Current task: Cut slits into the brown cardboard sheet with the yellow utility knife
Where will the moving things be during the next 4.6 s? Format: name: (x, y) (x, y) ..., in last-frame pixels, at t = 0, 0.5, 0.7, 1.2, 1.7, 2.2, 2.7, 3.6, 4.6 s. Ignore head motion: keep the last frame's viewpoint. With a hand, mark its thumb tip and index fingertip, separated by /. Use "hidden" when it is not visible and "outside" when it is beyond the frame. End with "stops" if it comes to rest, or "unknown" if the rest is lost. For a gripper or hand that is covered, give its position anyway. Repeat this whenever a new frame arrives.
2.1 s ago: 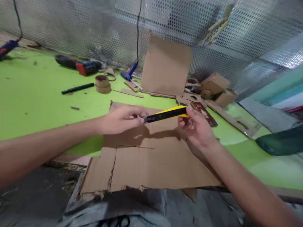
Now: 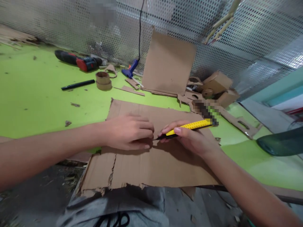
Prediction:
yellow utility knife: (186, 128) (182, 116) (180, 112) (179, 114) (179, 115) (180, 119) (178, 115) (172, 115) (176, 115)
large brown cardboard sheet with slits: (154, 148) (152, 138) (151, 133) (149, 131) stops
left hand: (150, 147)/(150, 142) (146, 141)/(154, 127) (144, 134)/(152, 123) (147, 124)/(151, 124) (147, 122)/(151, 123) stops
right hand: (173, 130)/(163, 133) (168, 117)/(163, 121) (166, 113)/(162, 117) (164, 116)/(158, 123) (163, 118)/(157, 124) (160, 123)/(157, 127) (164, 117)/(159, 124) (162, 118)/(156, 123) (161, 120)/(156, 123)

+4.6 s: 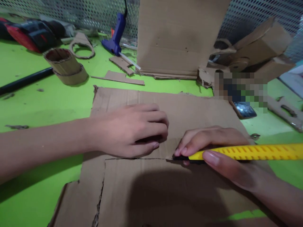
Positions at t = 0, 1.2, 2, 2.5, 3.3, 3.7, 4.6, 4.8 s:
yellow utility knife: (244, 153) (244, 165) (247, 169) (244, 170) (245, 177) (240, 165) (252, 165) (246, 161)
right hand: (195, 154)/(183, 160) (193, 164)/(184, 167) (192, 161)/(183, 167) (191, 161)/(185, 169) (185, 171)/(181, 174) (197, 163)/(188, 171) (195, 162)/(188, 169) (194, 160)/(187, 167)

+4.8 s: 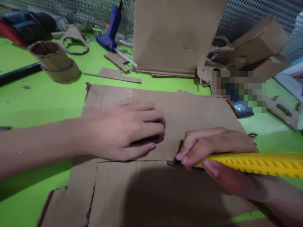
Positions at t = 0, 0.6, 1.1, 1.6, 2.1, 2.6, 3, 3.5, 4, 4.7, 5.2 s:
yellow utility knife: (249, 164) (255, 175) (259, 157) (241, 156) (249, 171) (272, 159) (260, 188) (249, 167) (252, 182) (261, 160) (252, 166)
right hand: (192, 163)/(185, 170) (183, 164)/(184, 177) (200, 159)/(192, 169) (193, 158)/(189, 167) (186, 162)/(187, 174) (199, 156)/(194, 168) (189, 169)/(188, 182) (203, 165)/(191, 175) (188, 169)/(189, 182) (206, 161)/(196, 172) (199, 159)/(197, 172)

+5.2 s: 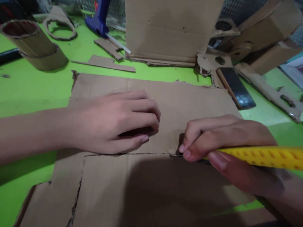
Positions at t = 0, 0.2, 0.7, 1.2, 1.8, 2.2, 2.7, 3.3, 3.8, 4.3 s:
yellow utility knife: (253, 156) (254, 162) (272, 148) (258, 145) (281, 147) (281, 148) (290, 143) (291, 140) (291, 144) (300, 156)
right hand: (194, 150)/(191, 164) (189, 157)/(186, 171) (203, 155)/(191, 163) (205, 149)/(190, 161) (202, 155)/(191, 163) (205, 156)/(194, 167) (207, 146)/(198, 162) (215, 146)/(198, 160) (216, 147)/(198, 162) (203, 154)/(196, 167)

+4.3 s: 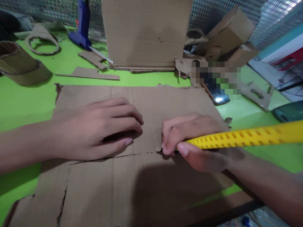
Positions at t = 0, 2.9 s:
yellow utility knife: (234, 139) outside
large brown cardboard sheet with slits: (137, 154) (113, 47)
right hand: (172, 147)/(171, 160) outside

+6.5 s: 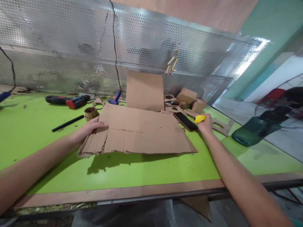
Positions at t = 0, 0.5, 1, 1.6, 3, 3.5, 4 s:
yellow utility knife: (198, 119) (186, 121) (201, 118) (186, 119) (177, 74) (202, 50) hidden
large brown cardboard sheet with slits: hidden (139, 135) (142, 145) (144, 148) stops
black smartphone: (185, 121) (180, 117) (193, 116) (204, 125) stops
cardboard strip with round and square cutouts: (170, 98) (170, 98) (170, 98) (170, 98) (177, 69) (194, 46) (149, 158)
right hand: (199, 112)/(201, 110) (180, 123)/(187, 117) (193, 122)/(202, 116) (183, 123)/(185, 116) (175, 71)/(176, 67) (193, 53)/(191, 45) unknown

